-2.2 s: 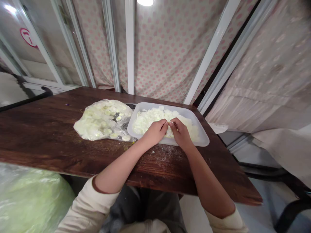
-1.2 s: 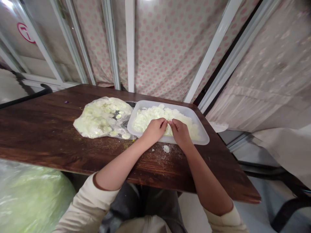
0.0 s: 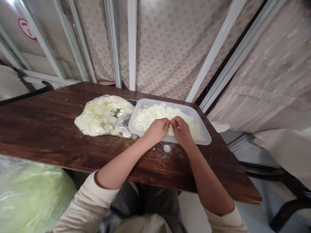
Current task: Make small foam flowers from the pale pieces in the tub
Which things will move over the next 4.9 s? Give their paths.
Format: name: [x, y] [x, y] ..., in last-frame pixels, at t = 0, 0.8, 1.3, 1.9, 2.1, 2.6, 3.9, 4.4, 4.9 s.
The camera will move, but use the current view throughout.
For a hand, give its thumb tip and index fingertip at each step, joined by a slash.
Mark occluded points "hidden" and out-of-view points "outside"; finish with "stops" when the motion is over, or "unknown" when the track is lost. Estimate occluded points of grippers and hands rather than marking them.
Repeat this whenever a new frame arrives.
small thin foam petal: [170, 122] [170, 121] [171, 121] [170, 121] [171, 121] [170, 122] [190, 121] stops
left hand: [169, 122]/[168, 129] [169, 121]/[168, 129] [170, 122]/[168, 128] [169, 121]/[168, 128] [169, 122]/[168, 128] [169, 123]/[168, 128] [171, 157]/[172, 156] [172, 155]/[175, 159] [166, 130]/[169, 121]
right hand: [172, 120]/[174, 127] [172, 121]/[177, 129] [173, 121]/[176, 128] [172, 121]/[176, 128] [172, 120]/[175, 127] [172, 121]/[175, 129] [205, 118]/[197, 114] [203, 119]/[196, 116] [200, 119]/[193, 117]

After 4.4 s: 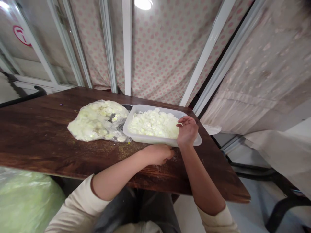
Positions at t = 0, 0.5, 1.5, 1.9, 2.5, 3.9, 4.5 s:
pale yellow foam flower piece: hidden hidden hidden [114, 114] [105, 108] [121, 112] [119, 112]
left hand: [165, 158]/[168, 161] [159, 133]/[161, 125] [127, 121]/[125, 120] [119, 113]/[115, 111] [107, 105]/[106, 105] [125, 112]/[115, 101] [120, 114]/[115, 106]
right hand: [192, 123]/[186, 120] [190, 122]/[183, 120] [188, 122]/[181, 122] [187, 122]/[180, 123] [186, 122]/[179, 123] [183, 122]/[176, 125] [156, 145]/[156, 135]

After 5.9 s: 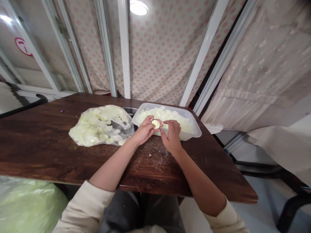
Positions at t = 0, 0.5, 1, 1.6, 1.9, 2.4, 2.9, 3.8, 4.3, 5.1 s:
pale yellow foam flower piece: [155, 124] [157, 123] [157, 123] [157, 126] [157, 125] [160, 125] [161, 126] [164, 127] [163, 128] [162, 128]
left hand: [158, 127]/[154, 119] [160, 125]/[154, 119] [161, 126]/[152, 119] [159, 127]/[153, 121] [161, 127]/[155, 122] [163, 128]/[159, 122] [164, 128]/[159, 124] [162, 130]/[164, 128] stops
right hand: [163, 131]/[163, 123] [163, 131]/[161, 125] [163, 131]/[161, 126] [163, 131]/[159, 128] [160, 129]/[157, 123] [163, 127]/[160, 126] [165, 128]/[162, 128] [166, 130]/[168, 132] [165, 129]/[166, 132] [164, 127]/[161, 135]

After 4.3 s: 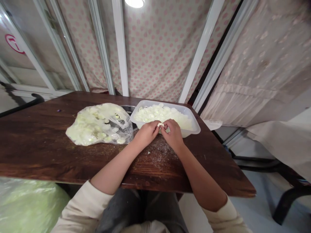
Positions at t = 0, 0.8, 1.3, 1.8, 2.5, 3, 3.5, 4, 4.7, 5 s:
left hand: [159, 127]/[162, 126] [158, 128]/[160, 124] [160, 133]/[162, 123] [160, 129]/[160, 124] [158, 128]/[162, 125] [157, 129]/[162, 126] [157, 129]/[160, 129] [159, 130]/[160, 132] [159, 131]/[157, 133] [160, 130]/[155, 134]
right hand: [163, 126]/[164, 130] [162, 125]/[159, 132] [160, 126]/[159, 132] [159, 129]/[157, 132] [160, 132]/[156, 130] [162, 126]/[157, 132] [160, 124]/[158, 132] [161, 123]/[161, 135] stops

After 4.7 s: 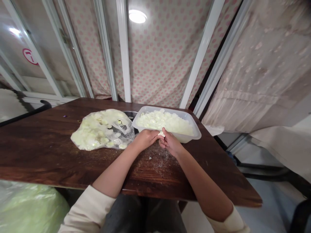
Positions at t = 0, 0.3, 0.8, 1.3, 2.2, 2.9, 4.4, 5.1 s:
pale yellow foam flower piece: [161, 133] [161, 133] [162, 132] [164, 133] [164, 130] [161, 132] [157, 128] [163, 130]
left hand: [160, 136]/[159, 138] [161, 135]/[157, 139] [165, 132]/[161, 140] [166, 137]/[165, 143] [162, 131]/[160, 139] [163, 127]/[158, 136] [155, 123]/[153, 135] [160, 129]/[159, 135]
right hand: [163, 127]/[165, 142] [163, 128]/[164, 143] [166, 129]/[164, 138] [166, 127]/[165, 136] [161, 131]/[161, 135] [162, 132]/[168, 139] [172, 124]/[173, 128] [161, 132]/[165, 135]

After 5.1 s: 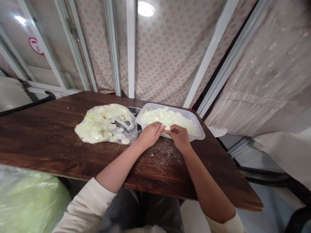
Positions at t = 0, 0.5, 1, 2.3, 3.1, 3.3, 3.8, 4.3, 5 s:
pale yellow foam flower piece: [167, 128] [166, 127] [166, 129] [160, 130] [161, 130] [158, 129] [160, 127] [161, 127] [164, 129]
left hand: [165, 127]/[163, 133] [168, 130]/[168, 126] [162, 132]/[168, 131] [166, 130]/[167, 131] [168, 128]/[167, 133] [168, 127]/[167, 131] [164, 127]/[167, 125] [167, 128]/[166, 117] [168, 129]/[170, 124]
right hand: [165, 130]/[169, 133] [169, 129]/[174, 133] [172, 125]/[174, 129] [166, 132]/[167, 132] [168, 127]/[170, 134] [176, 123]/[176, 131] [180, 124]/[178, 123] [166, 131]/[162, 124] [169, 130]/[166, 126]

